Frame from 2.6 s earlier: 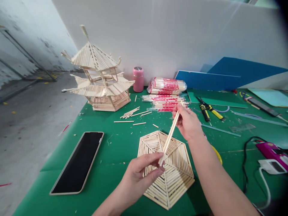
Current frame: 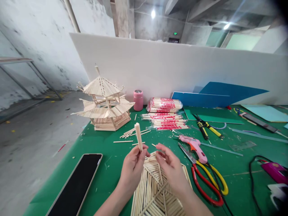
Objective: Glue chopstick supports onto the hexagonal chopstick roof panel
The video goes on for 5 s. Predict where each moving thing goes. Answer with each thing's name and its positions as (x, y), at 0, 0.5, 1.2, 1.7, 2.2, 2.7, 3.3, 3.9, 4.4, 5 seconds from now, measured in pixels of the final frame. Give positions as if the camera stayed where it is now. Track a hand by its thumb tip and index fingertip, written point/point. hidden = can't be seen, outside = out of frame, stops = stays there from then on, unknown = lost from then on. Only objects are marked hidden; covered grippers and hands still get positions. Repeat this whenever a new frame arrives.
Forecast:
bundle of wooden chopsticks: (140, 141) (148, 147) (159, 141) (156, 151) (153, 147) (147, 161) (159, 156) (139, 165) (140, 176) (144, 173)
scissors with red and yellow handles: (202, 172) (202, 172) (202, 172) (202, 172) (202, 172) (202, 172) (202, 172) (202, 172) (202, 172) (209, 167)
left hand: (147, 151)/(148, 150) (149, 159)/(152, 159) (148, 159)/(151, 152) (142, 170)/(148, 161) (137, 162)/(143, 155) (147, 154)/(155, 158) (155, 161)/(157, 164) (160, 165)/(160, 164) (158, 171)/(159, 175) (160, 170)/(164, 161)
right hand: (156, 155)/(157, 148) (153, 137)/(150, 129) (172, 124)/(170, 122) (167, 131)/(167, 131) (169, 129)/(169, 129) (152, 150)/(148, 143) (166, 162)/(159, 150) (185, 161)/(178, 157) (206, 157)/(206, 158) (210, 174)/(204, 167)

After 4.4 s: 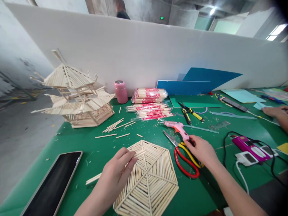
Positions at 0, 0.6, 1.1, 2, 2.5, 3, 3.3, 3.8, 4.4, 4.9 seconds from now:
bundle of wooden chopsticks: (116, 167) (120, 164) (116, 164) (93, 167) (94, 166) (95, 166) (96, 166) (98, 167) (101, 167) (104, 167)
scissors with red and yellow handles: (181, 152) (180, 150) (176, 159) (151, 165) (152, 169) (156, 171) (157, 170) (160, 170) (162, 169) (162, 167)
left hand: (136, 159)/(138, 163) (137, 158)/(143, 149) (134, 157)/(140, 148) (127, 153)/(133, 154) (129, 158)/(136, 159) (133, 158)/(140, 161) (136, 159)/(141, 163) (139, 161)/(145, 164) (142, 164)/(150, 165) (142, 160)/(150, 163)
right hand: (186, 140)/(187, 141) (189, 154)/(185, 149) (182, 164)/(175, 152) (152, 195)/(155, 157) (152, 194)/(153, 164) (153, 192)/(155, 171) (153, 193)/(155, 170) (156, 193)/(159, 172) (157, 187)/(157, 159) (155, 182)/(159, 155)

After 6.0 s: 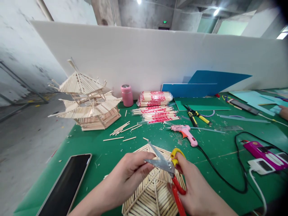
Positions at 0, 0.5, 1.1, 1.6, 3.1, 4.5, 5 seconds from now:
bundle of wooden chopsticks: (152, 158) (154, 164) (153, 166) (129, 169) (108, 172) (160, 166) (140, 184)
scissors with red and yellow handles: (173, 169) (173, 170) (173, 172) (174, 174) (171, 173) (185, 147) (191, 144)
left hand: (152, 164)/(158, 172) (154, 170)/(158, 178) (153, 172)/(157, 182) (150, 167)/(155, 177) (151, 165)/(154, 162) (163, 169)/(169, 176) (152, 155)/(162, 157)
right hand: (169, 185)/(170, 170) (170, 184)/(171, 167) (171, 186)/(170, 169) (170, 190)/(170, 170) (168, 198)/(167, 172) (166, 163)/(169, 153) (177, 150)/(180, 146)

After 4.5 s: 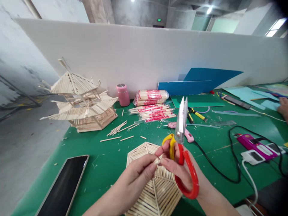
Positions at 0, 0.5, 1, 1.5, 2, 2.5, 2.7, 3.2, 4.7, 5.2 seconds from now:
bundle of wooden chopsticks: (157, 162) (138, 181) (116, 168) (143, 182) (175, 160) (156, 166) (141, 168) (118, 138) (112, 154) (121, 154)
scissors with red and yellow handles: (180, 143) (186, 140) (194, 151) (200, 160) stops
pink hot glue gun: (187, 133) (187, 133) (187, 133) (187, 133) (187, 133) (187, 133) (187, 133) (187, 133) (181, 128) (196, 124)
left hand: (159, 165)/(165, 172) (149, 152)/(158, 154) (112, 132)/(115, 135) (122, 145)/(123, 147) (112, 175)/(115, 175) (111, 188)/(111, 192) (114, 189)/(111, 199) (129, 160)/(133, 164) (129, 168)/(130, 172) (134, 175)/(137, 176)
right hand: (162, 159)/(165, 149) (173, 146)/(176, 142) unknown

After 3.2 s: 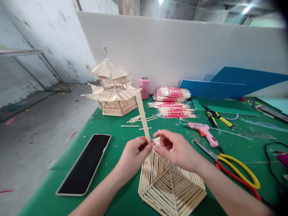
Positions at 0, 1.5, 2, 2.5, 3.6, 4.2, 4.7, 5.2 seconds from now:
bundle of wooden chopsticks: (144, 120) (135, 136) (142, 138) (152, 141) (152, 141) (143, 134) (140, 133) (143, 132)
pink hot glue gun: (203, 130) (202, 128) (221, 126) (249, 123) (226, 122) (190, 117) (179, 135) (177, 141)
left hand: (154, 143)/(156, 148) (150, 152)/(150, 156) (154, 160)/(156, 162) (157, 164)/(161, 164) (156, 162)/(160, 165) (150, 157)/(153, 160) (148, 158)/(153, 157) (148, 158)/(154, 156)
right hand: (154, 147)/(154, 138) (205, 136)/(207, 132) unknown

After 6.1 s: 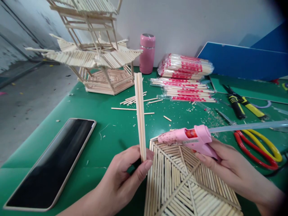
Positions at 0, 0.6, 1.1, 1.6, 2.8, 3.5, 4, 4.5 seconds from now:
bundle of wooden chopsticks: (141, 119) (139, 118) (140, 119) (141, 126) (141, 122) stops
right hand: (199, 158)/(187, 138) (199, 161)/(186, 145) (198, 157)/(186, 138) (197, 156)/(186, 135) (197, 155)/(186, 136) (198, 158)/(184, 139) (198, 157)/(184, 139) (198, 155)/(186, 135)

